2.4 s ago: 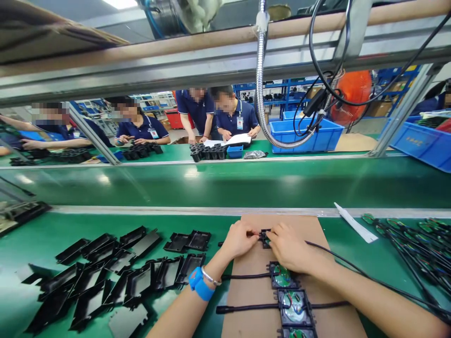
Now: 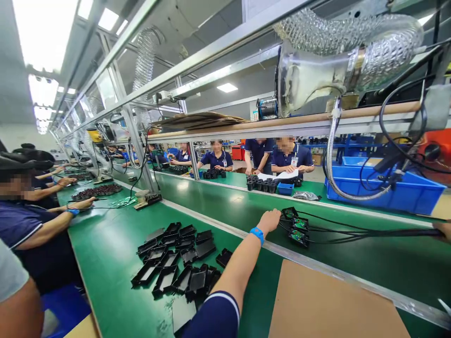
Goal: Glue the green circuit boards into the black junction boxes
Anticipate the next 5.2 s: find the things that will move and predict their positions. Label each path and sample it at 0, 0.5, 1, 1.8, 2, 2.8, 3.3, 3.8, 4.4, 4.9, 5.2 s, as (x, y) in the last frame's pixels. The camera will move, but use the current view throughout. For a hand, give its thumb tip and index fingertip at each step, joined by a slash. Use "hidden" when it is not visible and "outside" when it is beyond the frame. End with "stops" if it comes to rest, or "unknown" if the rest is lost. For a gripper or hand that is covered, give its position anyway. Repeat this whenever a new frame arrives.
bunch of assembled junction boxes with cables: (297, 227) (252, 214) stops
black junction box: hidden hidden hidden hidden (216, 287) (215, 288) (277, 268) (343, 310) (336, 296) (349, 315) (342, 312)
black junction box: hidden hidden hidden hidden (202, 278) (191, 314) (280, 296) outside stops
black junction box: hidden hidden (237, 293) (248, 299) (246, 293) (225, 324) outside outside outside stops
black junction box: hidden hidden hidden outside (223, 332) outside outside outside outside outside outside
left hand: (282, 225)/(280, 218) (286, 266)/(286, 251) (191, 330)/(194, 311) outside outside (215, 278)/(211, 272) (274, 281)/(272, 286) (331, 307)/(339, 320) (331, 301)/(332, 307) (347, 325)/(342, 324) (346, 312)/(339, 304)

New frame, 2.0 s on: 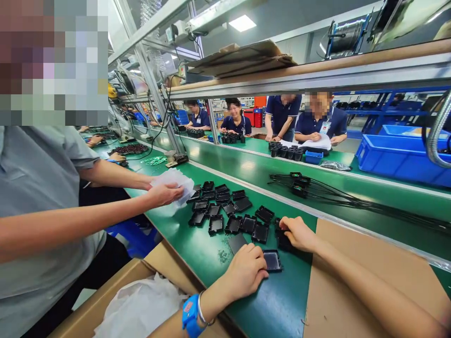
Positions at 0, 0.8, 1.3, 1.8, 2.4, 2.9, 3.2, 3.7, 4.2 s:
black junction box: (261, 232) (258, 233) (319, 223) (378, 259) (371, 249) (383, 263) (376, 260) stops
black junction box: (247, 224) (243, 247) (324, 243) (380, 282) stops
black junction box: (284, 238) (273, 256) (342, 281) (386, 312) (382, 310) stops
black junction box: hidden (279, 282) (353, 319) outside outside outside stops
black junction box: (271, 261) (290, 312) outside outside outside outside stops
round green circuit board with cables: hidden hidden hidden hidden hidden hidden hidden outside (414, 250)
round green circuit board with cables: hidden hidden hidden hidden hidden hidden hidden outside (419, 272)
left hand: (268, 274)/(265, 272) (258, 226)/(253, 221) (318, 233)/(314, 236) (368, 256)/(373, 265) (368, 252)/(367, 256) (386, 269)/(376, 268) (388, 261)/(378, 255) unknown
right hand: (288, 232)/(282, 229) (286, 299)/(284, 294) outside outside outside/(389, 322) outside unknown

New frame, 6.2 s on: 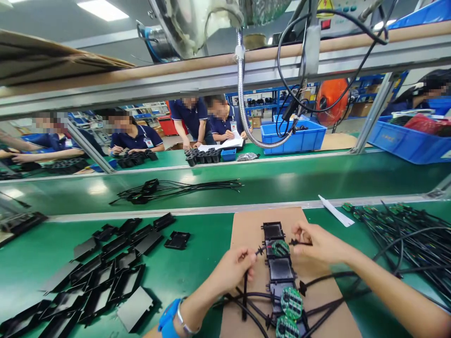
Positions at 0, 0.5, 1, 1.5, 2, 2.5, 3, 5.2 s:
round green circuit board with cables: (280, 248) (273, 226) stops
round green circuit board with cables: (292, 302) (292, 302) (288, 301) (277, 252) (275, 245) stops
round green circuit board with cables: (287, 330) (287, 330) (287, 330) (287, 330) (287, 330) (276, 328) (276, 266) hidden
left hand: (259, 253)/(256, 264) (254, 242)/(257, 242) (265, 293)/(266, 292) (255, 257)/(256, 260) (266, 280)/(266, 272) (277, 334)/(271, 318) (256, 264)/(254, 270) (330, 267)/(343, 243)
right hand: (291, 248)/(295, 242) (285, 233)/(287, 234) (291, 306)/(292, 289) (297, 264)/(295, 257) (291, 269)/(290, 271) outside/(287, 336) (293, 267)/(286, 263) outside

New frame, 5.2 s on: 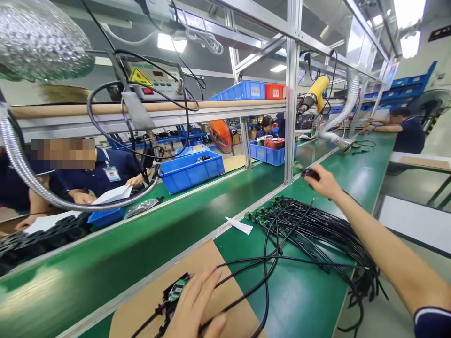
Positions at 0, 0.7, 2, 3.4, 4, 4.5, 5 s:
round green circuit board with cables: (304, 173) (274, 180) outside outside stops
white glue tube: (240, 225) (240, 225) (240, 225) (240, 225) (233, 224) (168, 276) (157, 292)
left hand: (222, 305)/(226, 269) (264, 201)/(264, 193) outside outside outside (177, 290)/(183, 296) (159, 308)/(167, 319)
right hand: (304, 179)/(306, 177) (282, 191)/(276, 181) (284, 299)/(289, 309) (262, 323)/(251, 316) (233, 230)/(236, 226) (169, 291)/(174, 292) (160, 299)/(172, 298)

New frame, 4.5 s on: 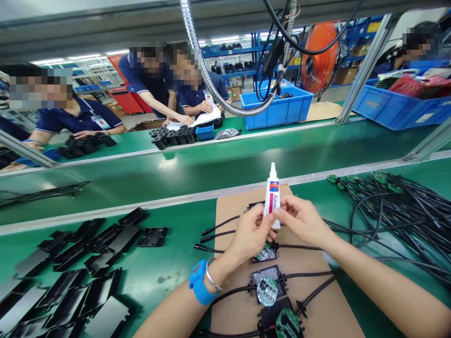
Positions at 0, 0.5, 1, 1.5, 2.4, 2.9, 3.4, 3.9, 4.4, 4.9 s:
white glue tube: (273, 197) (264, 206) (253, 178) (239, 184) (246, 184) (246, 183) (238, 197) (245, 200) (246, 197) (234, 221)
left hand: (280, 212)/(275, 217) (267, 218)/(265, 226) (247, 219)/(257, 216) (256, 239)/(263, 222) (257, 237)/(262, 222) (256, 236)/(261, 221) (258, 259)/(265, 239) (258, 259)/(265, 239) (258, 260)/(265, 240) (251, 296)/(263, 269)
right hand: (274, 209)/(273, 211) (267, 211)/(271, 215) (249, 164)/(246, 173) (239, 168)/(245, 182) (247, 171)/(253, 184) (246, 170)/(253, 182) (239, 187)/(248, 200) (248, 187)/(256, 201) (248, 184)/(256, 198) (245, 216)/(252, 230)

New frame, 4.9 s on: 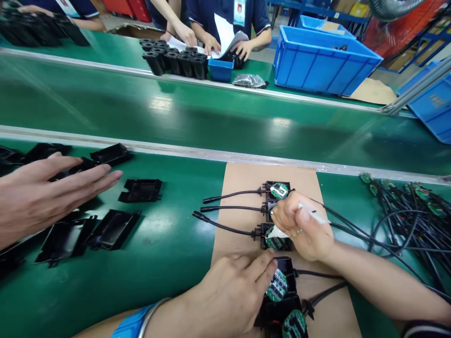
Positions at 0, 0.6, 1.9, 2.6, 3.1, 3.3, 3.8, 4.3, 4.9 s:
round green circuit board with cables: (295, 325) (295, 325) (295, 325) (295, 325) (297, 333) (295, 330) (298, 331) (298, 329) outside
white glue tube: (297, 222) (305, 233) (301, 286) (307, 276) outside outside outside outside outside
left hand: (260, 291)/(277, 263) (256, 286)/(274, 260) outside/(283, 316) outside/(283, 314) outside outside outside outside outside
right hand: (299, 210)/(295, 228) (308, 219)/(305, 236) (301, 280)/(301, 292) (305, 268)/(305, 282) outside outside outside outside unknown

